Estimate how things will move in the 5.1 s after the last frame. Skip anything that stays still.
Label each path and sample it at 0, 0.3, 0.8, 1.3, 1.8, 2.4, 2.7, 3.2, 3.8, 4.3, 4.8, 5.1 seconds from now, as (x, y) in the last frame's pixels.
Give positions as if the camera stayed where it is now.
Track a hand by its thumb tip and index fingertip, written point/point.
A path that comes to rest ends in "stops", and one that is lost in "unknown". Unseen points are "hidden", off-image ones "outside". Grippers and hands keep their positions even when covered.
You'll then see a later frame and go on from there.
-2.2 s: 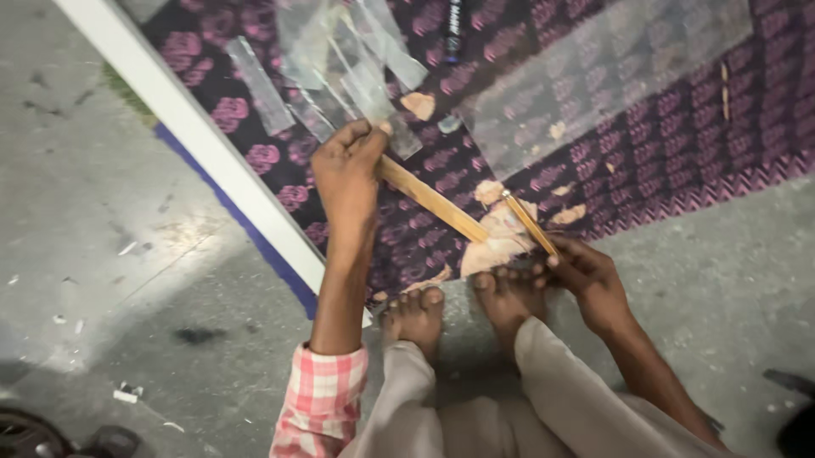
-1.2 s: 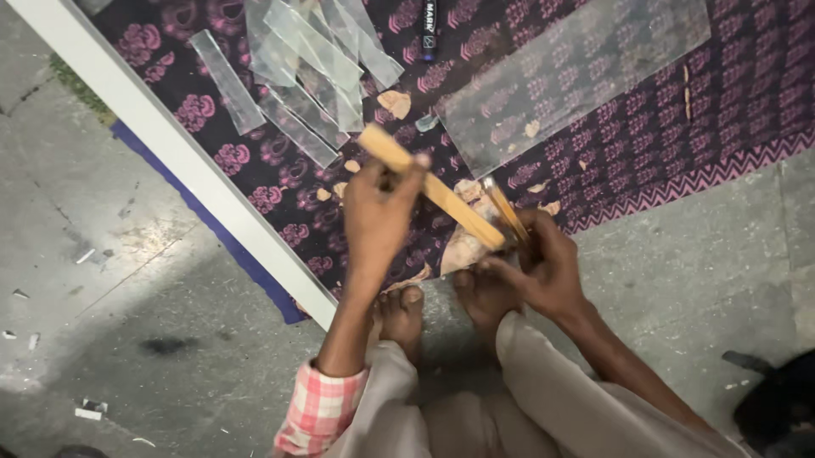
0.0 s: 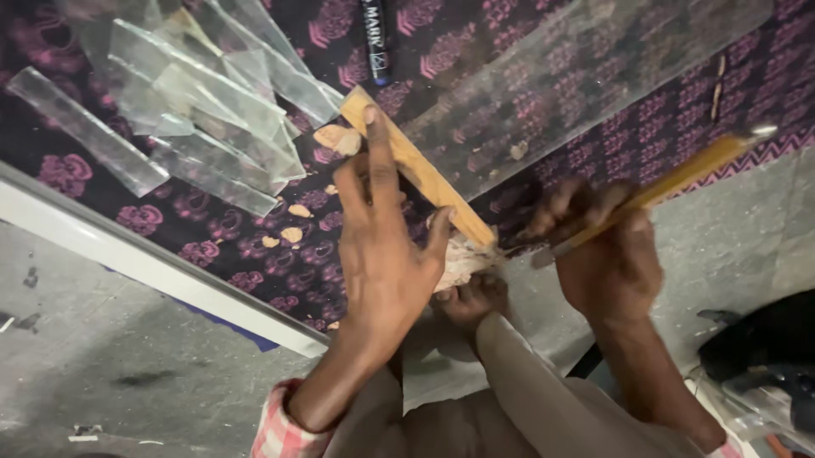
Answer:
wooden straightedge stick: (419, 168) (405, 172) (404, 177) (429, 146) (429, 155) (417, 150) (429, 153) (424, 153) (415, 147) (416, 131) (411, 114) (409, 105)
yellow-handled glass cutter: (656, 193) (627, 194) (594, 200) (610, 212) (538, 243) (510, 248) (563, 200) (550, 196) (487, 224) (482, 216) (469, 204) (470, 195)
left hand: (446, 212)/(363, 118) (441, 194)/(331, 130) (406, 218)/(315, 139) (436, 207)/(431, 129) (452, 214)/(420, 136) (453, 204)/(395, 126) (457, 211)/(396, 129) (442, 206)/(389, 127) (443, 186)/(398, 134) (430, 185)/(404, 126) (435, 161)/(412, 117) (428, 160)/(411, 104)
right hand: (628, 225)/(595, 218) (594, 203)/(564, 199) (591, 199)/(571, 196) (582, 203)/(569, 199) (497, 218)/(493, 191) (466, 207)/(458, 181) (524, 168)/(504, 155) (508, 161)/(498, 145) (445, 184)/(447, 147) (431, 161)/(430, 125) (427, 146)/(426, 110) (431, 140)/(428, 110)

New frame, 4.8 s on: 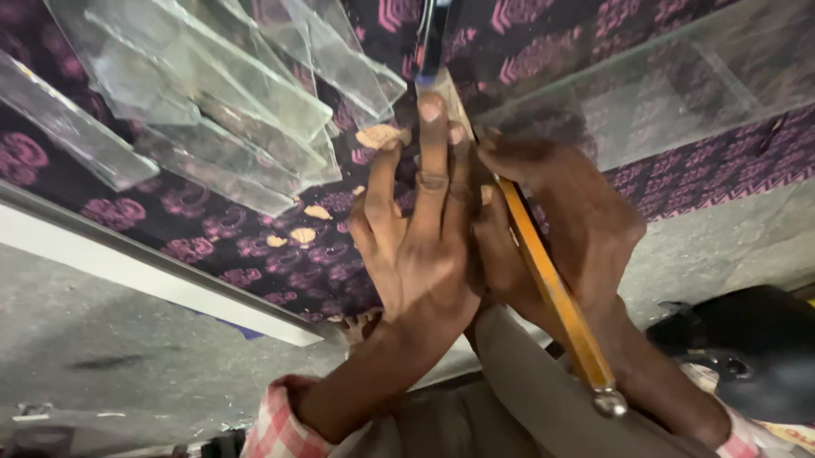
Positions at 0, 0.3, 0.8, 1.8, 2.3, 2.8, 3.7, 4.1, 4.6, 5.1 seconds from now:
wooden straightedge stick: (465, 142) (464, 134) (463, 132) (480, 164) (492, 214) (504, 245) (481, 303) stops
yellow-handled glass cutter: (541, 267) (542, 256) (538, 266) (551, 308) (563, 306) (574, 342) (579, 316) (585, 292) (527, 228) (547, 229)
large rectangular glass sheet: (643, 102) (643, 102) (643, 102) (643, 102) (643, 102) (643, 102) (643, 102) (705, 63) (731, 113) (729, 123)
left hand: (478, 189)/(458, 139) (469, 187)/(458, 124) (471, 179)/(454, 120) (489, 212)/(466, 131) (498, 238)/(464, 160) (499, 254)/(481, 194) (425, 287)/(428, 267) (525, 228)/(477, 163) (540, 241)/(532, 233) (537, 247)/(531, 236)
right hand: (490, 190)/(495, 150) (491, 179)/(497, 149) (478, 180)/(483, 157) (506, 240)/(520, 233) (522, 268)/(540, 260) (543, 312)/(548, 297) (557, 289)/(571, 269) (542, 309)/(539, 290) (546, 273)/(535, 252) (560, 266)/(547, 238)

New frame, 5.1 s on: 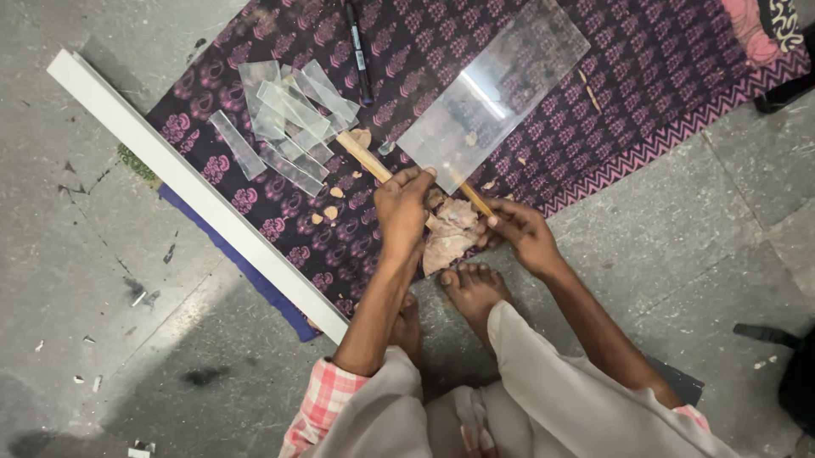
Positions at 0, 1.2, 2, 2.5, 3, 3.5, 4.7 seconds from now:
yellow-handled glass cutter: (472, 196) (475, 196) (458, 182) (450, 168) (478, 194) (478, 205) (482, 205)
large rectangular glass sheet: (494, 97) (498, 92) (500, 96) (503, 96) (506, 95) (512, 91) (521, 87)
right hand: (492, 217)/(481, 206) (495, 226)/(479, 211) (482, 211)/(466, 195) (472, 196)/(457, 192) (505, 224)/(491, 209) (508, 232)/(489, 216) (505, 236)/(487, 219)

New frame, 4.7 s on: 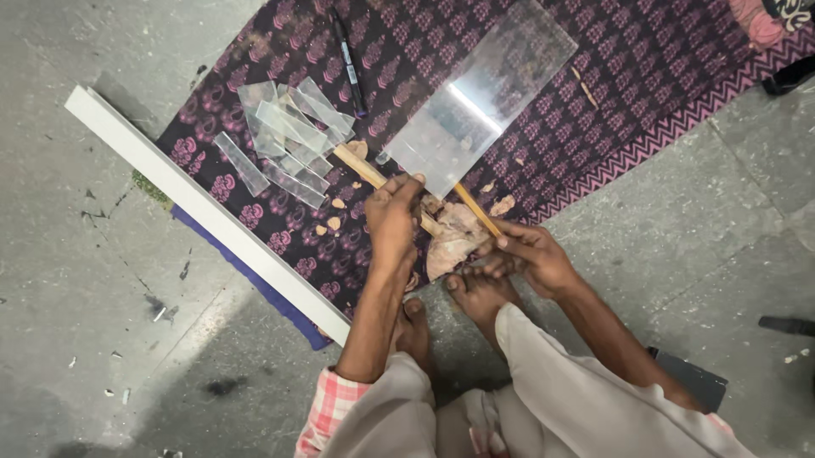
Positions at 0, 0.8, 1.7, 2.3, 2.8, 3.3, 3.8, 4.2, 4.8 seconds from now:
wooden straightedge stick: (383, 187) (383, 187) (383, 187) (337, 318) (396, 214) (381, 205) (393, 193) (363, 214) (362, 206)
yellow-handled glass cutter: (478, 211) (468, 210) (469, 229) (512, 189) (556, 148) (438, 191) (442, 192) (431, 199) (430, 194)
large rectangular glass sheet: (480, 99) (480, 109) (438, 145) stops
narrow glass strip: hidden hidden (305, 168) (277, 209) (255, 242) stops
left hand: (418, 177)/(423, 180) (420, 183)/(424, 187) (318, 171)/(322, 176) (382, 297)/(364, 292) (432, 202)/(420, 202) (350, 245)/(351, 248) (336, 263)/(346, 245) (409, 241)/(345, 204) (406, 234)/(338, 205)
right hand: (501, 241)/(484, 225) (493, 239)/(477, 230) (494, 253)/(481, 240) (536, 218)/(528, 220) (573, 184)/(577, 179) (440, 224)/(455, 208) (440, 229)/(453, 213) (430, 237)/(440, 221) (426, 238)/(439, 218)

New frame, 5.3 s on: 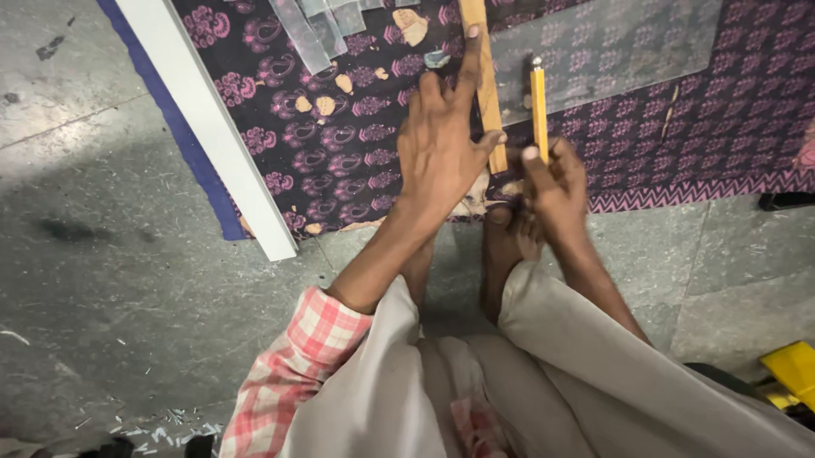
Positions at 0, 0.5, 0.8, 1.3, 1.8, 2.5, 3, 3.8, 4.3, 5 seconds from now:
wooden straightedge stick: (485, 83) (490, 84) (490, 85) (493, 87) (488, 85) (490, 91) (493, 72) (502, 115) (521, 121) (520, 110)
yellow-handled glass cutter: (540, 112) (593, 175) (552, 187) (540, 142) (537, 120) (532, 82) (565, 94) (572, 92) (572, 73) (577, 80)
left hand: (493, 139)/(472, 35) (498, 140)/(484, 34) (499, 137)/(484, 33) (493, 117)/(485, 36) (482, 128)/(480, 33) (488, 132)/(482, 42) (491, 109)/(486, 26) (509, 110)/(509, 52) (509, 119)/(510, 46) (497, 105)/(505, 33)
right hand: (527, 147)/(532, 157) (554, 167)/(578, 156) (525, 159)/(544, 150) (513, 99)/(512, 69) (505, 73)/(505, 34) (501, 49)/(497, 46) (520, 51)/(525, 33) (529, 65)/(529, 29) (517, 59)/(541, 39) (525, 60)/(546, 40)

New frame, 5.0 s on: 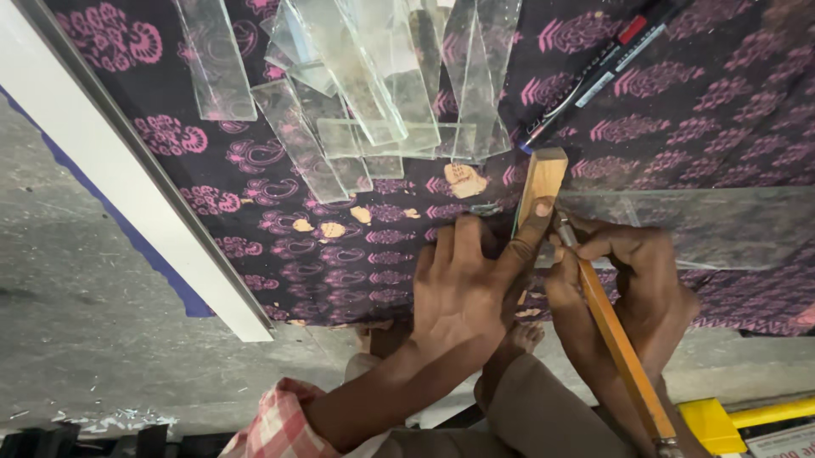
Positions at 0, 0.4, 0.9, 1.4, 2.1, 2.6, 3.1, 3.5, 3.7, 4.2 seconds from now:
wooden straightedge stick: (534, 219) (535, 219) (529, 222) (529, 223) (534, 219) (539, 214) (543, 209) (546, 210) (547, 207) (427, 264)
yellow-handled glass cutter: (614, 333) (606, 334) (594, 344) (590, 341) (578, 349) (572, 361) (573, 362) (574, 371) (575, 371) (587, 409)
left hand: (511, 268)/(547, 204) (514, 274)/(550, 205) (514, 276)/(539, 212) (521, 276)/(539, 211) (525, 272)/(549, 206) (513, 258)/(553, 206) (515, 262)/(553, 207) (525, 257)/(558, 204) (529, 266)/(561, 204) (435, 308)/(445, 284)
right hand: (561, 252)/(595, 247) (555, 253)/(587, 232) (540, 261)/(568, 222) (550, 255)/(572, 223) (541, 274)/(557, 251) (540, 297)/(552, 264) (538, 297)/(549, 272) (539, 301)/(546, 281) (536, 306)/(545, 287) (539, 356)/(546, 339)

